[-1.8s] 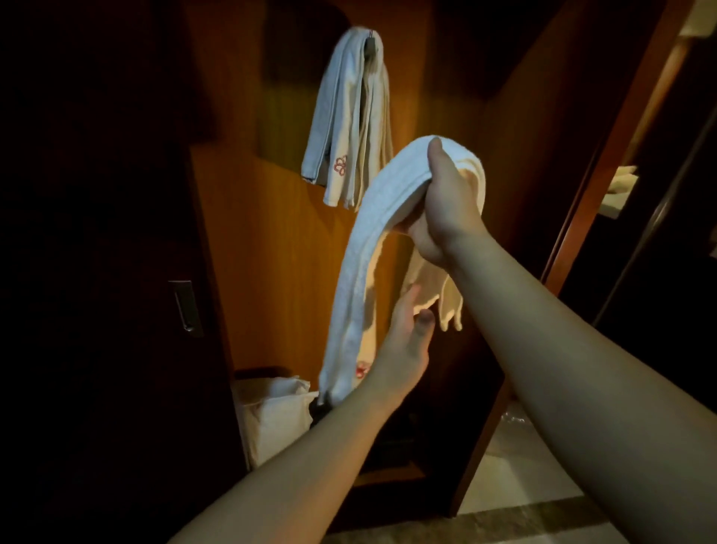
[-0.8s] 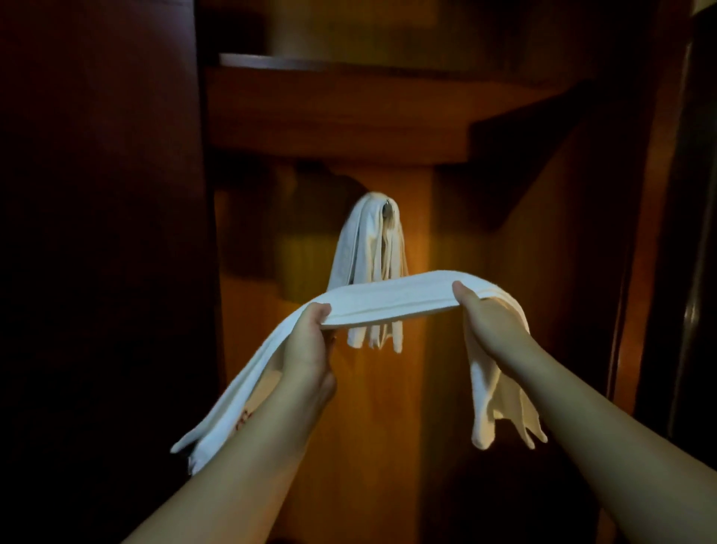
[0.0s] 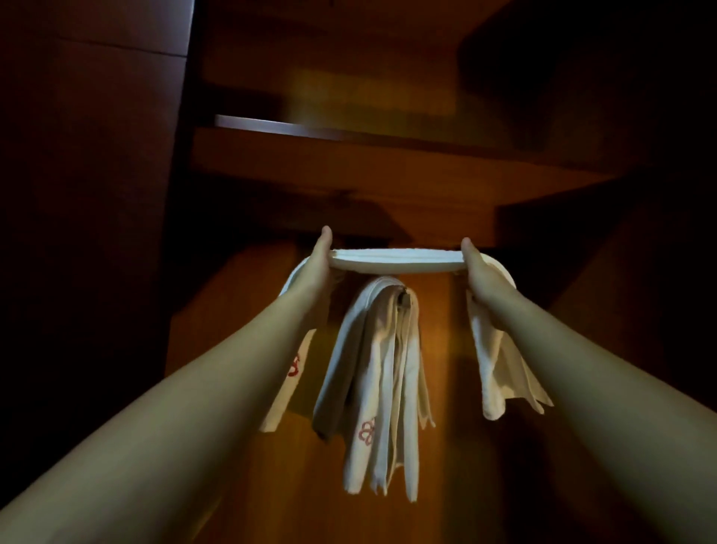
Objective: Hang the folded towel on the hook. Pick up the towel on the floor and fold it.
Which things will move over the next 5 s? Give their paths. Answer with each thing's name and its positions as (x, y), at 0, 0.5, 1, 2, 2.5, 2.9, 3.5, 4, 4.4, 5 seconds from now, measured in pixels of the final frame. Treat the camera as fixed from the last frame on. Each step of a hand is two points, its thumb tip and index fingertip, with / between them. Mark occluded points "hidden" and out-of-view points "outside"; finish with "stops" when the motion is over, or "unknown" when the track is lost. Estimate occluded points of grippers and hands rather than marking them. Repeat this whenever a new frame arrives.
white towel with red flower: (398, 260) (393, 278) (389, 287) (371, 349) (332, 428) stops
left hand: (332, 229)/(367, 268) (340, 250)/(357, 277) (359, 311)/(374, 325) (343, 461)/(356, 479) outside outside unknown
right hand: (462, 235)/(449, 263) (444, 267)/(441, 288) (448, 314)/(439, 323) (411, 453)/(412, 469) outside unknown

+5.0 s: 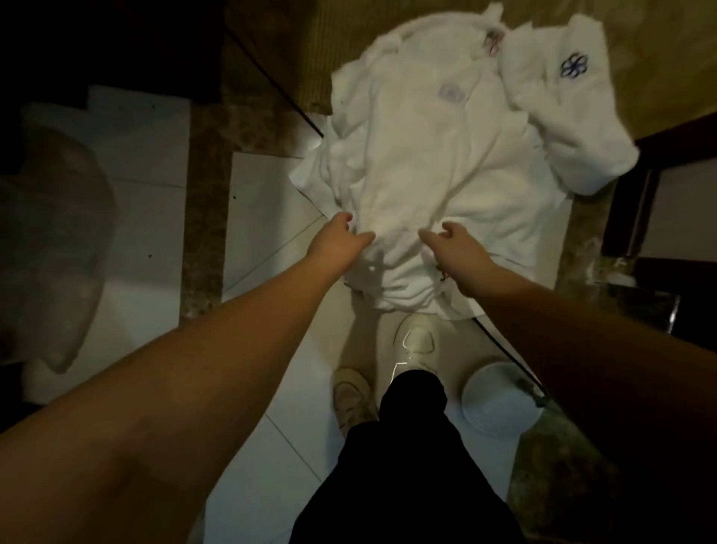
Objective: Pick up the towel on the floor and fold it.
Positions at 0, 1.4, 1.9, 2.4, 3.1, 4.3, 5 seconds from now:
white towel with purple flower: (409, 174) (318, 438) outside hidden hidden hidden hidden

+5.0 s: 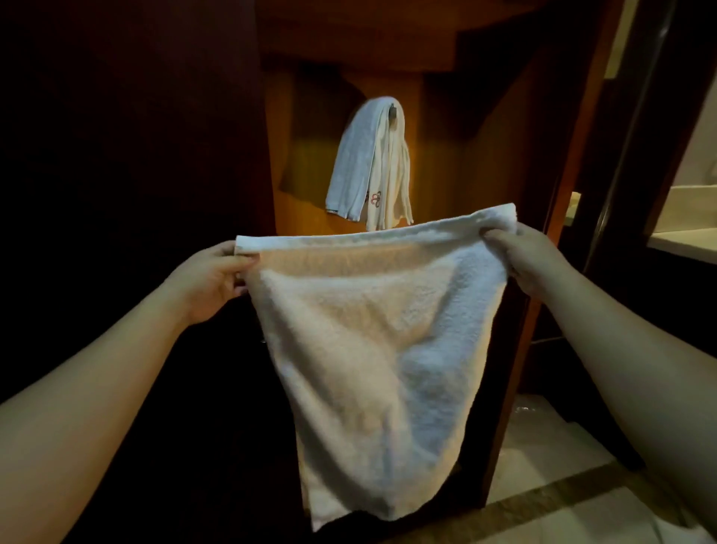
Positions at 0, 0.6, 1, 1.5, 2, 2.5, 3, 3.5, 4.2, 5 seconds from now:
white towel with purple flower: (375, 359) (342, 416) (345, 460) (365, 468) (364, 451) (385, 411) (370, 416) (389, 421) (388, 421) (368, 454)
left hand: (257, 261)/(267, 252) (257, 302)/(270, 309) (293, 349)/(311, 351) (378, 385)/(375, 348) (342, 384)/(349, 353) (322, 345)/(322, 330) (326, 316)/(328, 290) (324, 343)/(317, 333) (344, 331)/(361, 325) (323, 371)/(342, 378)
right hand: (484, 235)/(477, 228) (449, 331)/(440, 335) (394, 365)/(383, 381) (369, 353)/(350, 349) (388, 338)/(369, 352) (427, 313)/(415, 319) (436, 332)/(426, 328) (433, 305)/(428, 308) (444, 325)/(431, 318) (401, 369)/(385, 390)

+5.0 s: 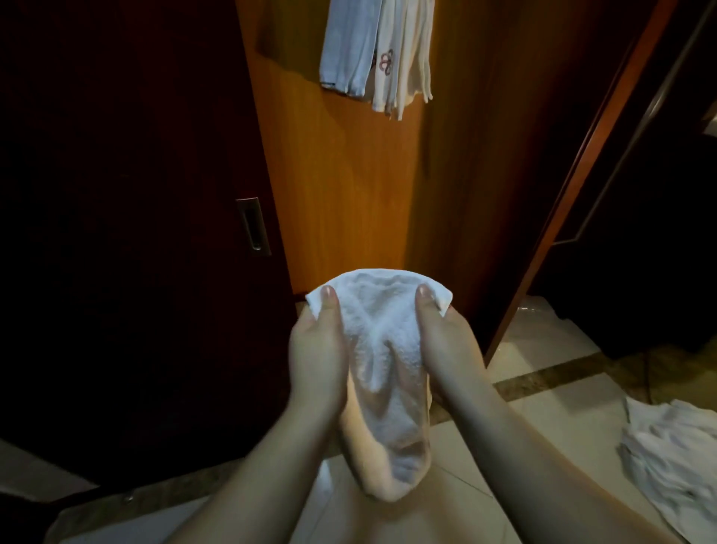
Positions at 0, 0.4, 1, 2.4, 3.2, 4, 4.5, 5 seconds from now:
white towel with purple flower: (383, 376) (388, 387) (391, 375) (374, 295) (412, 293) (431, 340) (449, 274) (461, 190)
left hand: (327, 285)/(351, 292) (380, 308)/(384, 291) (353, 280)/(369, 259) (371, 156)/(370, 159) (377, 127)/(378, 133) (403, 207)/(391, 213) (378, 227)/(395, 238) (397, 295)/(399, 296)
right hand: (423, 282)/(403, 306) (395, 311)/(367, 324) (420, 265)/(399, 283) (390, 336)/(399, 305) (442, 372)/(405, 342) (455, 383)/(414, 352) (461, 225)/(444, 222) (476, 131)/(473, 152)

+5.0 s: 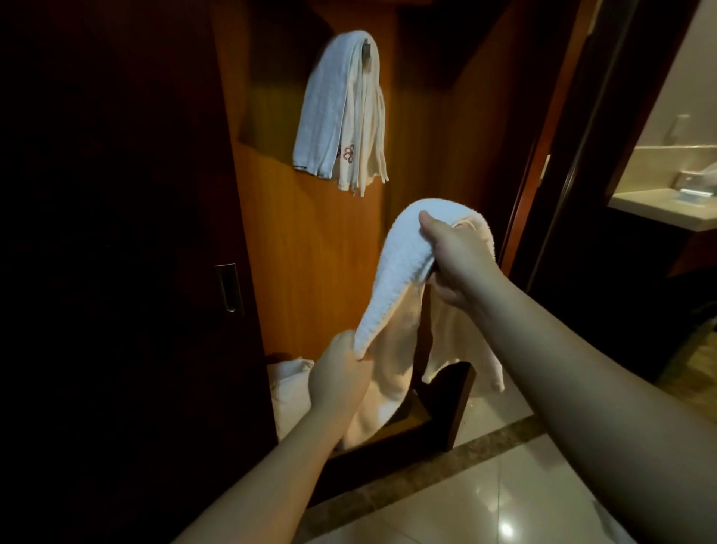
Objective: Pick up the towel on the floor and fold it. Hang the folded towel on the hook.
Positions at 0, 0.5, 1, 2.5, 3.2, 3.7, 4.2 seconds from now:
white towel with purple flower: (409, 258) (418, 279) (390, 256) (392, 290) (371, 235) (365, 191) (356, 139)
left hand: (363, 348)/(364, 349) (276, 346)/(278, 346) (229, 237)/(223, 218) (255, 328)/(241, 337) (309, 382)/(302, 372) unknown
right hand: (415, 215)/(415, 230) (476, 228)/(478, 236) (480, 233)/(484, 241) (481, 258)/(462, 261) (410, 192)/(382, 208) unknown

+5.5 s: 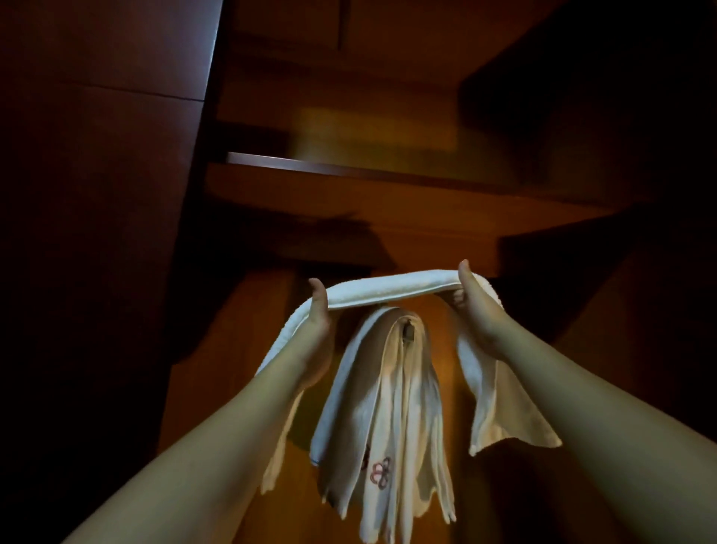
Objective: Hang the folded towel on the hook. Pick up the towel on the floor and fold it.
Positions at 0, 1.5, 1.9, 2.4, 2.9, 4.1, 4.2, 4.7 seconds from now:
white towel with purple flower: (392, 285) (368, 308) (373, 305) (344, 337) (335, 362) hidden hidden hidden
left hand: (322, 279)/(363, 299) (338, 314)/(365, 327) (333, 303)/(363, 318) (352, 342)/(366, 354) (325, 397)/(336, 418) unknown
right hand: (458, 256)/(436, 291) (430, 319)/(416, 331) (449, 314)/(430, 324) (432, 359)/(423, 368) (455, 409)/(456, 423) unknown

